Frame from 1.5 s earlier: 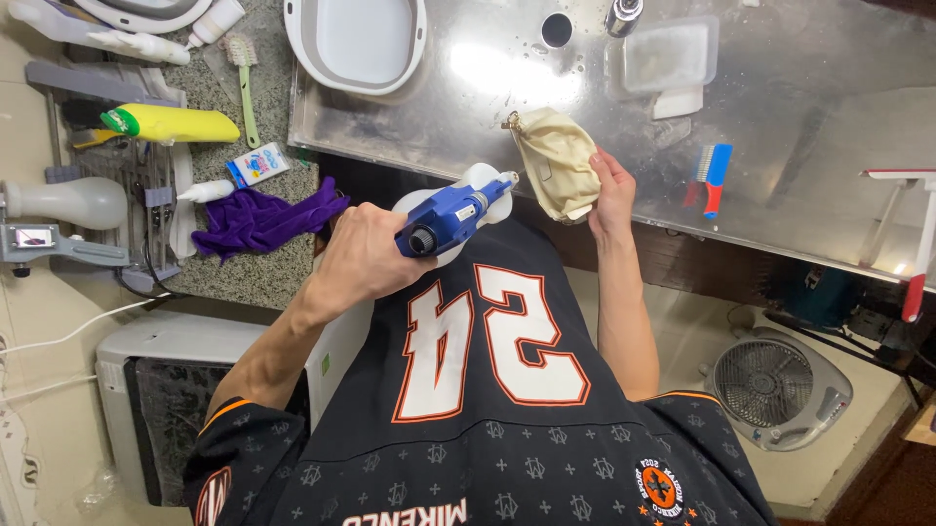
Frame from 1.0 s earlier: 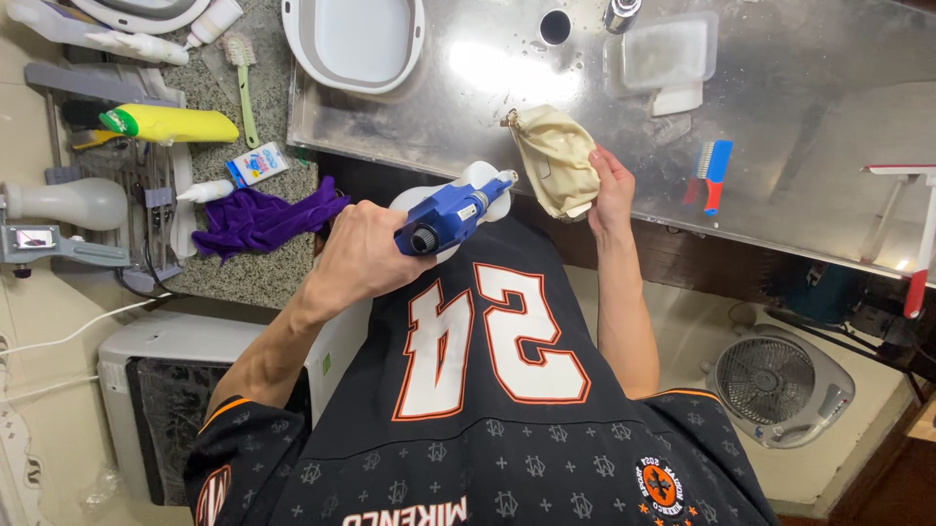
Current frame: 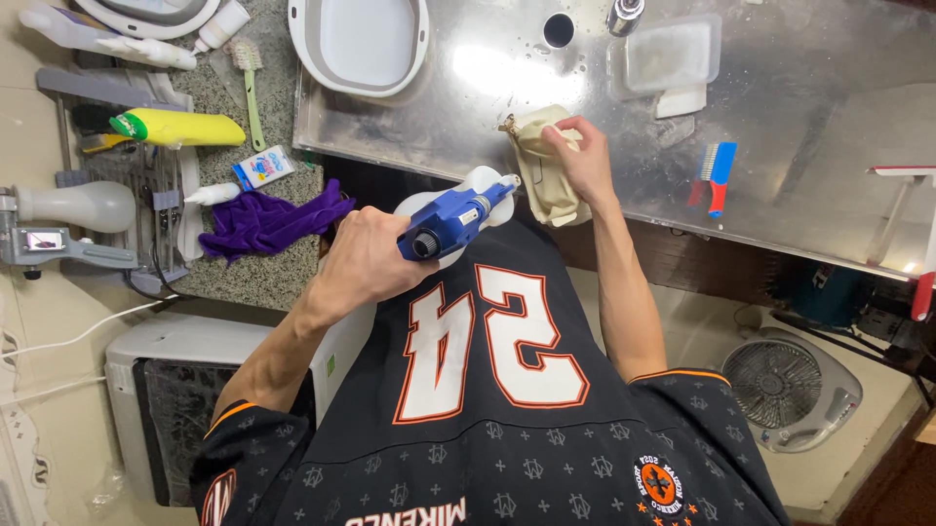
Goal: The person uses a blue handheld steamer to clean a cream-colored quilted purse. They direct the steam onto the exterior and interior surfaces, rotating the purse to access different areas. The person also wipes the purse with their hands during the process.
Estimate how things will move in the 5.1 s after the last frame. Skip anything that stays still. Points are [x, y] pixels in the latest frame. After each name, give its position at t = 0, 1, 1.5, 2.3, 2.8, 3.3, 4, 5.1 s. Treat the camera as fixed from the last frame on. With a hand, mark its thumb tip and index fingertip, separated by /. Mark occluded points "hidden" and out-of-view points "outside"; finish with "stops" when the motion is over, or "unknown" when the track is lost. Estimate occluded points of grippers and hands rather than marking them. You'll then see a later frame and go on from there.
blue handheld steamer with white tank: [456, 218] [462, 217] [458, 213] [473, 213] [477, 215] [481, 216] [459, 203] [441, 197]
cream quilted purse: [547, 164] [562, 99] [574, 118] [591, 104] [593, 102] [587, 108] [587, 109] [597, 109]
left hand: [436, 258]/[410, 245] [442, 260]/[413, 250] [436, 258]/[413, 249] [452, 254]/[429, 245] [455, 257]/[431, 253] [457, 257]/[431, 252] [443, 243]/[427, 235] [427, 242]/[409, 235]
right hand: [556, 128]/[552, 131] [607, 125]/[593, 109] [620, 145]/[612, 126] [627, 150]/[623, 134] [632, 149]/[623, 126] [629, 151]/[618, 128] [645, 136]/[633, 117] [661, 137]/[649, 117]

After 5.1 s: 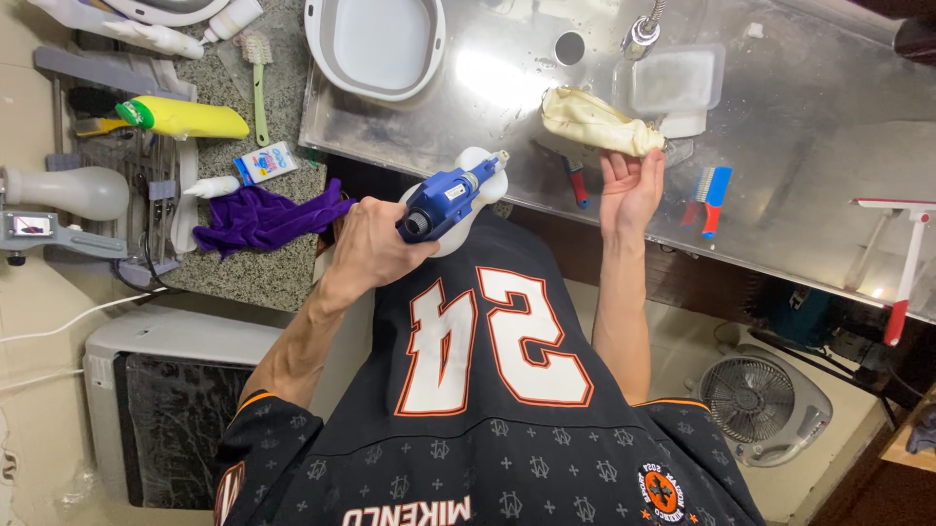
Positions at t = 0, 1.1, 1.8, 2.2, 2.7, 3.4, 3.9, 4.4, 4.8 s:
blue handheld steamer with white tank: [448, 199] [461, 203] [462, 204] [466, 200] [477, 202] [470, 211] [478, 214] [468, 213] [349, 238]
cream quilted purse: [600, 123] [603, 126] [604, 126] [605, 125] [606, 125] [606, 124] [603, 122] [601, 119] [583, 136]
left hand: [431, 242]/[412, 234] [444, 243]/[424, 236] [442, 245]/[420, 239] [445, 239]/[426, 229] [455, 243]/[431, 235] [449, 250]/[430, 244] [459, 252]/[441, 242] [453, 254]/[441, 243] [378, 259]/[376, 254]
right hand: [660, 153]/[649, 134] [664, 155]/[652, 135] [664, 154]/[650, 133] [667, 155]/[653, 133] [667, 155]/[653, 133] [666, 156]/[654, 134] [663, 155]/[651, 136] [652, 155]/[643, 141] [623, 153]/[626, 149]

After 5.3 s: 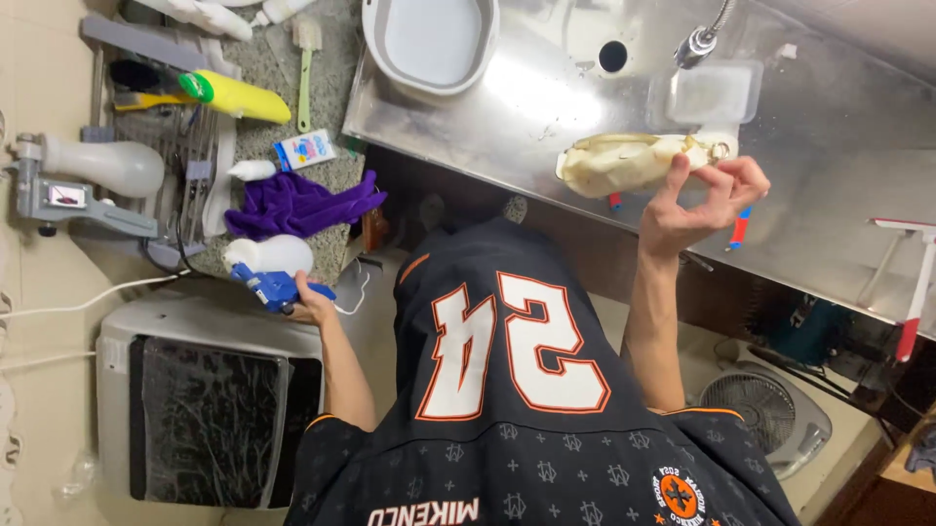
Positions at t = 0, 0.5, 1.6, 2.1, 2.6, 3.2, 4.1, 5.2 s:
cream quilted purse: [636, 162] [648, 143] [526, 116] [523, 129] [522, 130] [586, 121] [594, 131] [576, 140]
left hand: [297, 270]/[300, 275] [315, 262]/[286, 286] [529, 131]/[517, 132] [515, 132]/[517, 123] [514, 134]/[517, 124] [597, 209]/[607, 150] [600, 213]/[599, 165] [559, 137]/[566, 94]
right hand: [689, 139]/[701, 159] [738, 116]/[738, 123] [558, 138]/[562, 138] [566, 143]/[563, 144] [568, 148]/[561, 146] [597, 170]/[595, 145] [587, 167]/[590, 176] [597, 146]/[604, 150]

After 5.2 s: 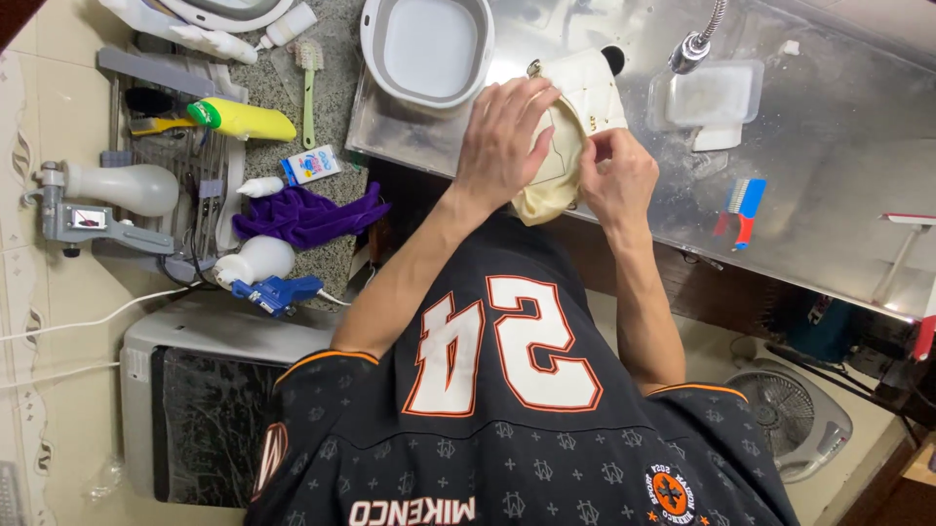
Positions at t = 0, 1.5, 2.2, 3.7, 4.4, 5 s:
cream quilted purse: [567, 134] [556, 167] [565, 177] [552, 157] [567, 149] [576, 155]
left hand: [549, 131]/[553, 88] [531, 133]/[530, 132] [543, 128]/[542, 145] [526, 110]/[523, 109] [326, 308]/[297, 329] [317, 280]/[316, 281]
right hand: [590, 139]/[598, 143] [601, 146]/[602, 143] [603, 129]/[614, 142] [606, 121]/[603, 132] [623, 141]/[610, 147] [638, 134]/[637, 138]

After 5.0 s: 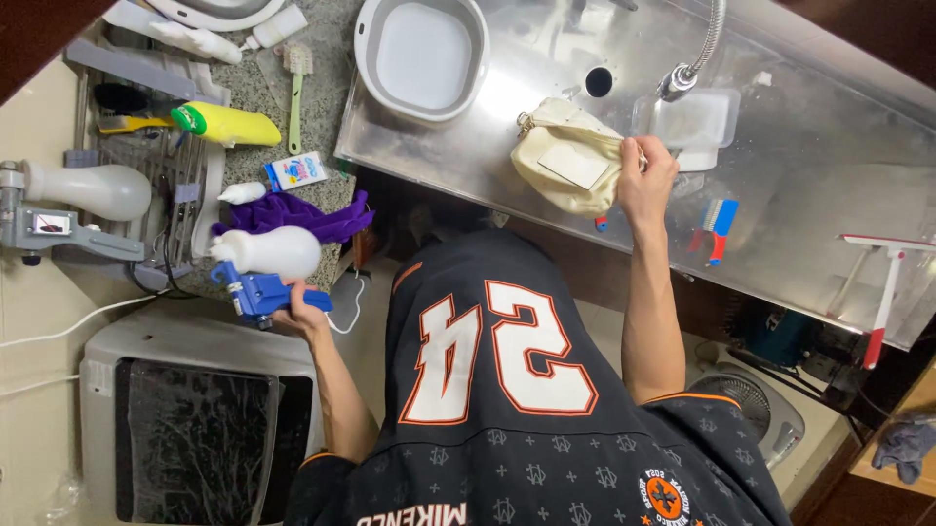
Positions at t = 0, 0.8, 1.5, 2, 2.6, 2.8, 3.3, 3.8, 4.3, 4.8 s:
blue handheld steamer with white tank: [263, 283] [541, 209] [546, 210] [555, 209] [559, 210] [556, 210] [564, 213] [561, 211] [573, 215] [573, 215]
cream quilted purse: [567, 156] [588, 152] [598, 150] [604, 146] stops
left hand: [296, 280]/[294, 280] [524, 243]/[504, 241] [527, 243]/[507, 241] [530, 243]/[509, 243] [531, 244]/[510, 237] [525, 245]/[506, 240] [532, 246]/[513, 243] [531, 244]/[512, 241] [540, 251]/[522, 247] [538, 252]/[522, 248]
right hand: [629, 138]/[626, 141] [645, 129]/[641, 132] [656, 131]/[651, 134] [662, 131]/[657, 133] [667, 128]/[659, 130] stops

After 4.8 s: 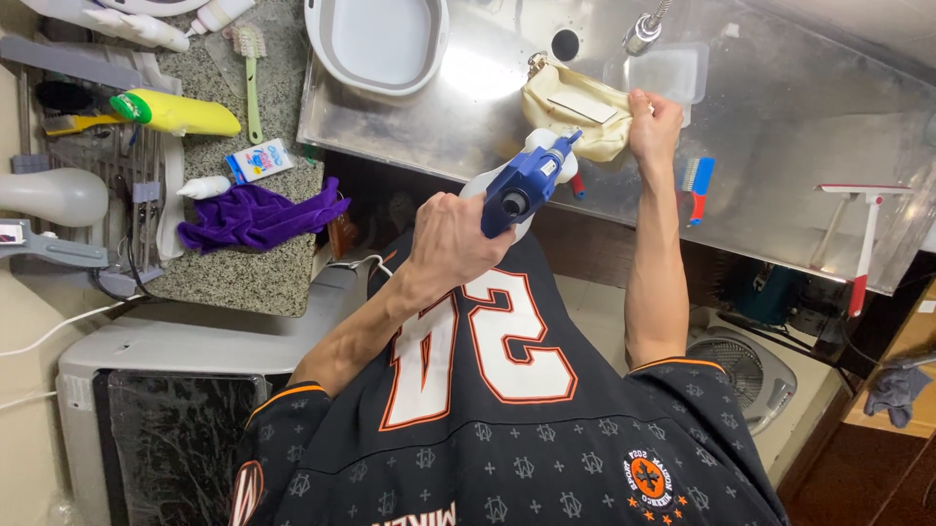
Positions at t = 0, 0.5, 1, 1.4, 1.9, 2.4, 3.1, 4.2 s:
blue handheld steamer with white tank: [529, 178] [530, 178] [541, 180] [541, 179] [540, 179] [537, 177] [503, 165] [502, 161]
left hand: [508, 225]/[492, 223] [510, 223]/[496, 220] [520, 229]/[500, 223] [520, 229]/[500, 224] [521, 226]/[502, 223] [518, 224]/[502, 219] [492, 212]/[474, 211] [491, 206]/[473, 205]

